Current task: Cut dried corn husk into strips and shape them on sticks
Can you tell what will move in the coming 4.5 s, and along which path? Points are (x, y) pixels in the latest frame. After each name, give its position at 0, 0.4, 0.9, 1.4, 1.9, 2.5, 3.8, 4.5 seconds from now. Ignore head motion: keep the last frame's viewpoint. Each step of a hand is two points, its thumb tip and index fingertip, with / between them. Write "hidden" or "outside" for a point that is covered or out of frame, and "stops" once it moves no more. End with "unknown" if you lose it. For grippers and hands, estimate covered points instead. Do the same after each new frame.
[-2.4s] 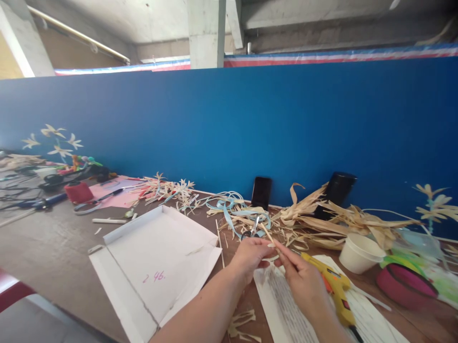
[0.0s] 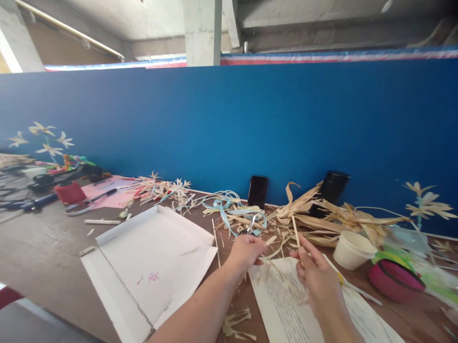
thin wooden stick: (296, 234) (267, 241) (291, 235) (335, 236) (334, 236) (330, 235) (337, 239) (335, 237)
short corn husk strip: (270, 241) (269, 256) (275, 245) (274, 250) (281, 253) hidden hidden hidden
pale corn husk strip: hidden hidden hidden hidden hidden hidden (283, 252) (280, 275)
left hand: (268, 249)/(266, 249) (268, 247)/(267, 249) (272, 248)/(270, 249) (270, 254)/(270, 258) (283, 259)/(283, 263) (280, 254)/(278, 249) (289, 262)/(287, 262) (274, 269)/(278, 271)
right hand: (300, 245)/(300, 234) (274, 252)/(269, 241) (298, 249)/(296, 238) (329, 245)/(329, 236) (330, 247)/(328, 238) (328, 246)/(323, 239) (332, 247)/(329, 239) (332, 247)/(327, 240)

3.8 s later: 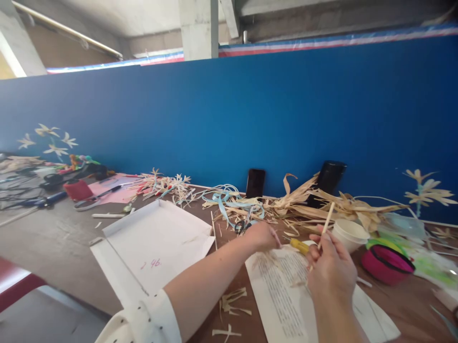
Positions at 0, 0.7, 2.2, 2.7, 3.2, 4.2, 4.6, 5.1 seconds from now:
thin wooden stick: (326, 223) (324, 221) hidden (304, 226) (288, 235) (260, 249) (263, 248) (257, 240)
pale corn husk strip: (276, 238) (273, 259) (280, 237) (280, 237) (278, 237) (240, 220) (246, 216) (254, 210)
black-handled scissors: (244, 224) (244, 224) (244, 224) (244, 224) (244, 224) (244, 224) (245, 224) (253, 210)
left hand: (282, 247)/(281, 247) (267, 254)/(272, 256) (276, 236)/(275, 241) (274, 241)/(274, 241) (275, 239)/(274, 240) (237, 220)/(239, 221) (237, 223)/(239, 224) (249, 213)/(250, 217)

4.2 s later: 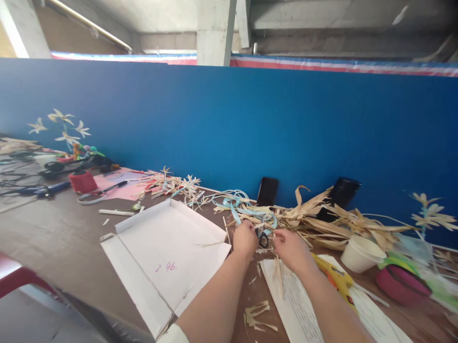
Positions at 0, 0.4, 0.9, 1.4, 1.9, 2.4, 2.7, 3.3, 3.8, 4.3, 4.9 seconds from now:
thin wooden stick: (278, 262) (278, 261) (279, 253) (280, 257) (283, 260) (281, 254) (281, 262) (281, 264) (279, 254) (278, 250) (278, 256)
pale corn husk strip: (255, 230) (263, 226) (275, 221) (286, 228) (287, 227) (288, 227) (290, 237) (289, 237) (280, 235) stops
black-handled scissors: (263, 236) (260, 234) (279, 222) (289, 231) (293, 231) (309, 232) (314, 234) (311, 234) (299, 235) (299, 235) (294, 235)
left hand: (253, 230)/(254, 230) (252, 233)/(254, 234) (272, 225)/(269, 228) (280, 231)/(278, 236) (283, 232)/(279, 237) (281, 230)/(278, 232) (284, 237)/(283, 240) (288, 237)/(283, 237) (277, 226)/(274, 232) (274, 222)/(275, 229) (281, 230)/(276, 233)
right hand: (276, 238)/(272, 235) (262, 231)/(264, 229) (287, 224)/(283, 230) (296, 233)/(289, 231) (296, 244)/(289, 230) (299, 236)/(299, 225) (299, 235)/(302, 228) (295, 237)/(299, 228) (286, 240)/(288, 226) (286, 240)/(290, 225) (282, 240)/(284, 226)

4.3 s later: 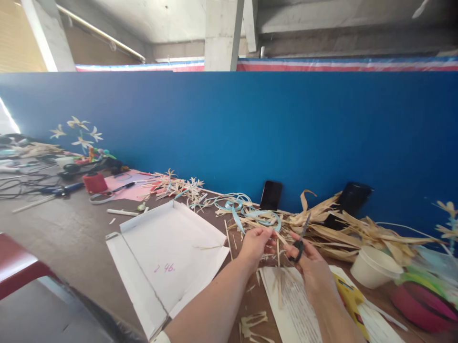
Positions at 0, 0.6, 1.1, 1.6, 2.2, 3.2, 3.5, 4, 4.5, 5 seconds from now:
thin wooden stick: (278, 257) (278, 263) (279, 269) (276, 280) stops
pale corn husk strip: (281, 237) (280, 239) (270, 228) (265, 225) (265, 226) (269, 234) stops
black-handled scissors: (301, 242) (295, 242) (286, 248) (278, 254) (280, 256) (283, 258) stops
left hand: (274, 227)/(276, 234) (281, 236)/(276, 239) (270, 225)/(267, 229) (265, 222)/(263, 226) (266, 222)/(263, 227) (271, 229)/(266, 233) (271, 230)/(265, 232) (269, 232)/(265, 233) stops
right hand: (287, 246)/(292, 231) (283, 247)/(286, 232) (282, 245)/(275, 241) (275, 253)/(272, 266) (274, 254)/(268, 249) (274, 255)/(268, 250) (274, 254)/(268, 250) (275, 256)/(267, 253) stops

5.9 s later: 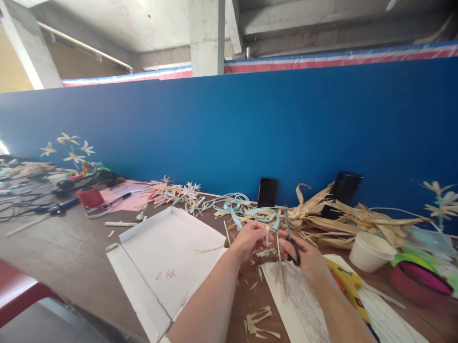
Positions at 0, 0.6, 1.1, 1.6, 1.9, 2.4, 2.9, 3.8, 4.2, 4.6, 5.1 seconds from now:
thin wooden stick: (278, 255) (281, 267) (281, 273) (280, 274) (281, 274) (281, 274) (280, 263) (281, 276) (281, 276) (281, 276) (280, 268)
black-handled scissors: (291, 242) (286, 245) (284, 250) (283, 251) (282, 252) (283, 252) (288, 245) (282, 252) (282, 253) (282, 252) (288, 247)
right hand: (282, 240)/(279, 232) (278, 243)/(274, 236) (276, 247)/(270, 244) (274, 249)/(269, 246) (273, 250)/(269, 247) (273, 250)/(269, 247) (279, 242)/(275, 237) (273, 249)/(267, 247) stops

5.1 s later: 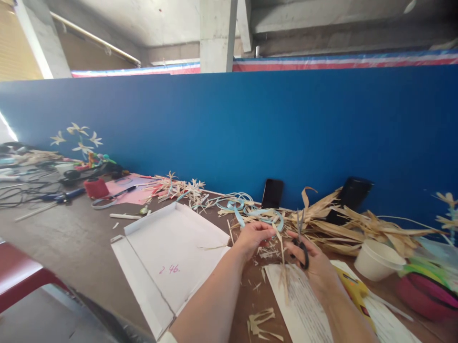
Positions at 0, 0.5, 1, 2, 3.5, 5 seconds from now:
thin wooden stick: (285, 271) (284, 264) (284, 261) (285, 278) stops
pale corn husk strip: (278, 233) (283, 241) (285, 241) (279, 232) (275, 228) (274, 229)
left hand: (277, 231)/(273, 232) (285, 240)/(280, 241) (283, 237)/(285, 239) (281, 232)/(276, 234) (276, 227)/(273, 229) (276, 228)/(272, 230)

